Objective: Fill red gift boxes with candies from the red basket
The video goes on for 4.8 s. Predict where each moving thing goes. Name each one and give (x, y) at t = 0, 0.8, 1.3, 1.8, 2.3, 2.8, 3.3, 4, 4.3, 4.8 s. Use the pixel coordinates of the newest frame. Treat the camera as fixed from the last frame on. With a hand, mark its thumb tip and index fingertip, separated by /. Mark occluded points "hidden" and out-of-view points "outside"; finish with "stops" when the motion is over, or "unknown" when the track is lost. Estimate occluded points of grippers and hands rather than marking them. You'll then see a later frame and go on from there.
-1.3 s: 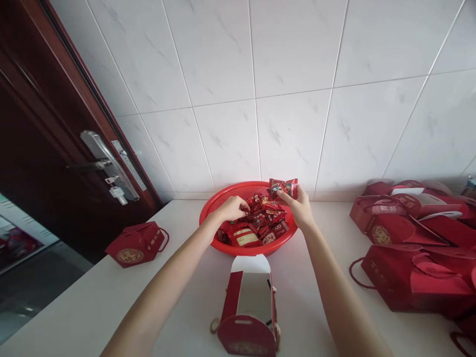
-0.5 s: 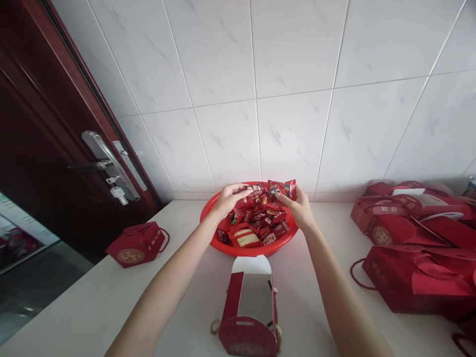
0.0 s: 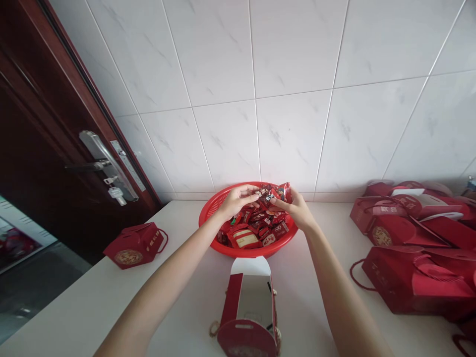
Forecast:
bunch of bright red wrapped candies: hidden hidden hidden hidden hidden hidden hidden (247, 208) (239, 200) (236, 203)
left hand: (262, 197)/(263, 191) (263, 197)/(261, 193) (267, 197)/(265, 189) (259, 206)/(254, 207) (244, 228)/(249, 218) (247, 223)/(252, 220) (239, 249)/(257, 231) (246, 219)/(251, 207) (244, 211)/(243, 196) (236, 214)/(236, 189)

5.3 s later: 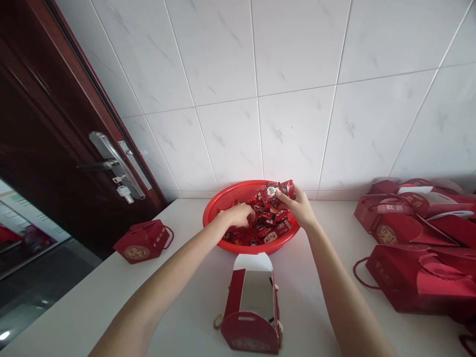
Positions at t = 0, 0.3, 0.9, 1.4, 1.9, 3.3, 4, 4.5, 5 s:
bunch of dark red wrapped candies: (281, 190) (281, 189) (280, 189) (277, 199) (270, 208) (270, 209) (265, 208) (258, 222) (258, 244)
bunch of bright red wrapped candies: (241, 200) (243, 199) (249, 197) (251, 205) (253, 207) (254, 214) (244, 211) (236, 282) (226, 282)
left hand: (246, 227)/(252, 226) (250, 218)/(252, 220) (247, 190)/(245, 196) (250, 194)/(250, 202) (247, 197)/(250, 205) (253, 200)/(255, 217) (242, 195)/(242, 213) (258, 260)/(233, 270) (249, 267)/(219, 269)
right hand: (273, 190)/(277, 191) (274, 190)/(277, 192) (273, 188)/(278, 190) (263, 201)/(272, 198) (255, 217)/(261, 202) (251, 219)/(266, 205) (255, 209)/(262, 204) (256, 227)/(264, 223) unknown

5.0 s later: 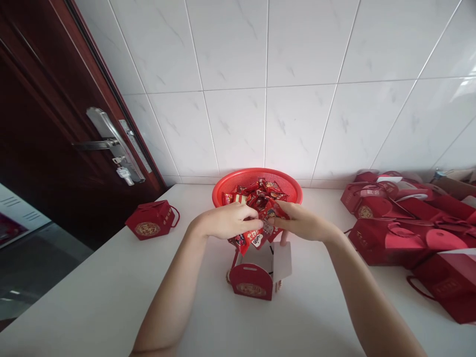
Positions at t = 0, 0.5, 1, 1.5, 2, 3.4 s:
red gift box with tan rope handles: (255, 271) (255, 271) (255, 271) (277, 261) (285, 256) (282, 260)
bunch of dark red wrapped candies: (273, 211) (270, 228) (268, 230) (277, 221) (284, 215) (276, 218)
bunch of bright red wrapped candies: (248, 239) (244, 242) (242, 254) (255, 271) (267, 266) (258, 276)
left hand: (266, 228)/(242, 229) (257, 239)/(244, 241) (257, 252)/(245, 249) (264, 259)/(257, 261) (277, 247)/(273, 254) (265, 263)/(262, 273)

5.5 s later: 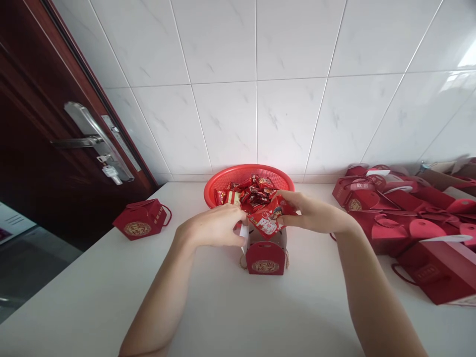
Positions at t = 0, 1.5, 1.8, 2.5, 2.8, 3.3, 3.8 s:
bunch of dark red wrapped candies: (269, 217) (263, 238) (263, 238) hidden hidden hidden hidden

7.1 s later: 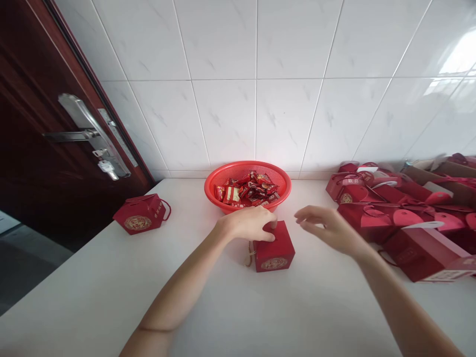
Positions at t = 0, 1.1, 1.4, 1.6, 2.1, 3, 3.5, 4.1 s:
red gift box with tan rope handles: (272, 248) (277, 247) (277, 246) (279, 245) (282, 245) (291, 230) (297, 226) (289, 241)
left hand: (273, 239)/(270, 234) (277, 235)/(266, 224) (260, 233)/(268, 226) (259, 226)/(260, 219) (286, 216)/(284, 207) (292, 218)/(292, 192) (298, 231)/(291, 211) (298, 241)/(292, 219)

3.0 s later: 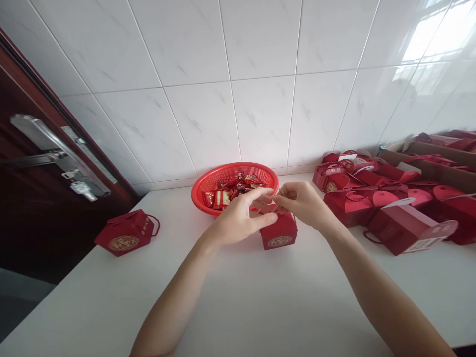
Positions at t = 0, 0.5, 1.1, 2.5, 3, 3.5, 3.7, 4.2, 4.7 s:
red gift box with tan rope handles: (278, 227) (283, 222) (279, 237) (291, 225) (298, 216) outside outside outside (451, 223)
left hand: (277, 215)/(275, 190) (285, 227)/(277, 208) (287, 237)/(281, 216) (335, 332)/(335, 330) outside outside outside outside outside
right hand: (268, 198)/(280, 206) (271, 190)/(280, 195) (280, 208)/(280, 210) (293, 197)/(291, 197) (309, 186)/(308, 187) unknown

